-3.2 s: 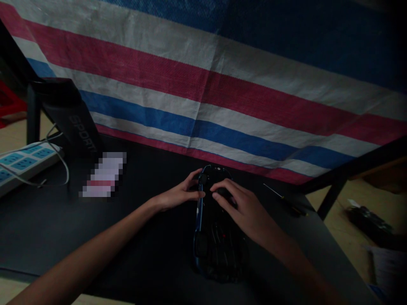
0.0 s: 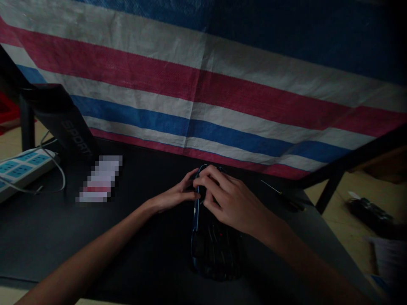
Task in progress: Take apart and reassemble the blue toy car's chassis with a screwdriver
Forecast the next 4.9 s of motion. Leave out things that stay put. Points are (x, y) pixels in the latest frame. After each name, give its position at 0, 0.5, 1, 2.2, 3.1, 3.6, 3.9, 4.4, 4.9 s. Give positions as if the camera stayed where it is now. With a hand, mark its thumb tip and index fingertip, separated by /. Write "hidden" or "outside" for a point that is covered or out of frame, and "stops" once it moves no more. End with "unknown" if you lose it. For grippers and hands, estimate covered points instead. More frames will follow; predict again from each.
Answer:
black-handled screwdriver: (203, 191) (209, 188) (215, 185) hidden hidden hidden hidden (237, 191) (267, 184)
left hand: (201, 197)/(202, 170) (200, 197)/(200, 169) (200, 196)/(199, 168) (196, 182)/(197, 164) (193, 187)/(199, 170) (192, 187)/(199, 170) (192, 187)/(199, 170) (192, 186)/(199, 169) (200, 183)/(203, 166)
right hand: (207, 193)/(194, 188) (203, 194)/(188, 188) (213, 175)/(212, 173) (238, 186)/(231, 185) (237, 189)/(231, 187) (237, 190)/(231, 188) (239, 187)/(232, 187) (233, 196)/(234, 195) (278, 183)/(281, 175)

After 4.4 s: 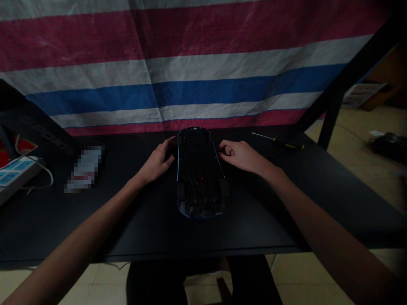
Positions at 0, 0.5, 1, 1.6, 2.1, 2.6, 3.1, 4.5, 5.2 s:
black-handled screwdriver: (223, 150) (239, 125) (233, 136) (231, 138) (230, 138) (231, 139) (229, 138) (234, 130) (232, 140)
left hand: (175, 156)/(178, 138) (176, 148)/(179, 132) (181, 154)/(185, 137) (182, 153)/(185, 137) (182, 154)/(185, 138) (181, 154)/(186, 137) (181, 153)/(186, 137) (183, 150)/(185, 134) (183, 156)/(188, 139)
right hand: (220, 156)/(221, 155) (248, 119)/(250, 109) (236, 133)/(236, 120) (235, 135)/(233, 122) (234, 135)/(232, 122) (234, 135)/(232, 121) (231, 134)/(231, 122) (225, 131)/(231, 119) (230, 135)/(239, 123)

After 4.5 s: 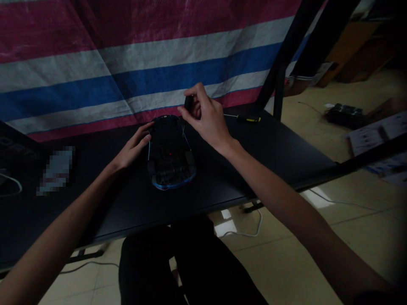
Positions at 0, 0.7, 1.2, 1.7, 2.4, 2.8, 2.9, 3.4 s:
black-handled screwdriver: (187, 110) (188, 119) (188, 121) (188, 123) (188, 119) (187, 117) stops
right hand: (180, 112)/(182, 100) (185, 115)/(190, 103) (185, 118)/(188, 104) (190, 120)/(187, 108) (187, 117)/(185, 105) (187, 117)/(184, 106) (187, 117)/(185, 106) (186, 118)/(181, 103)

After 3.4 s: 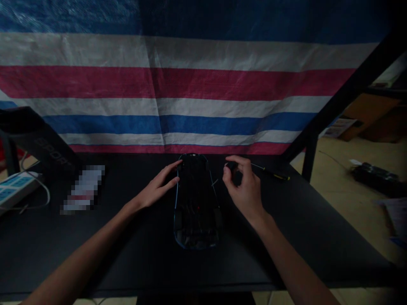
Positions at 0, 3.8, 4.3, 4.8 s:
right hand: (226, 171)/(226, 159) (226, 165)/(221, 166) (228, 170)/(219, 168) (224, 169)/(217, 164)

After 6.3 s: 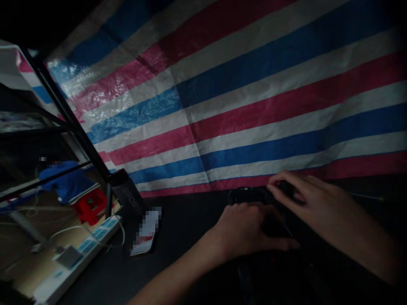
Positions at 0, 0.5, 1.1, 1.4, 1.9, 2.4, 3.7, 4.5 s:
black-handled screwdriver: (284, 189) (288, 190) (288, 196) (293, 194) (288, 192) (290, 193) stops
left hand: (299, 250)/(277, 225) (294, 242)/(279, 220) stops
right hand: (276, 190)/(264, 190) (280, 186)/(273, 184) (279, 192)/(271, 189) (281, 187)/(281, 191) (281, 190)/(271, 185) (282, 190)/(277, 190) stops

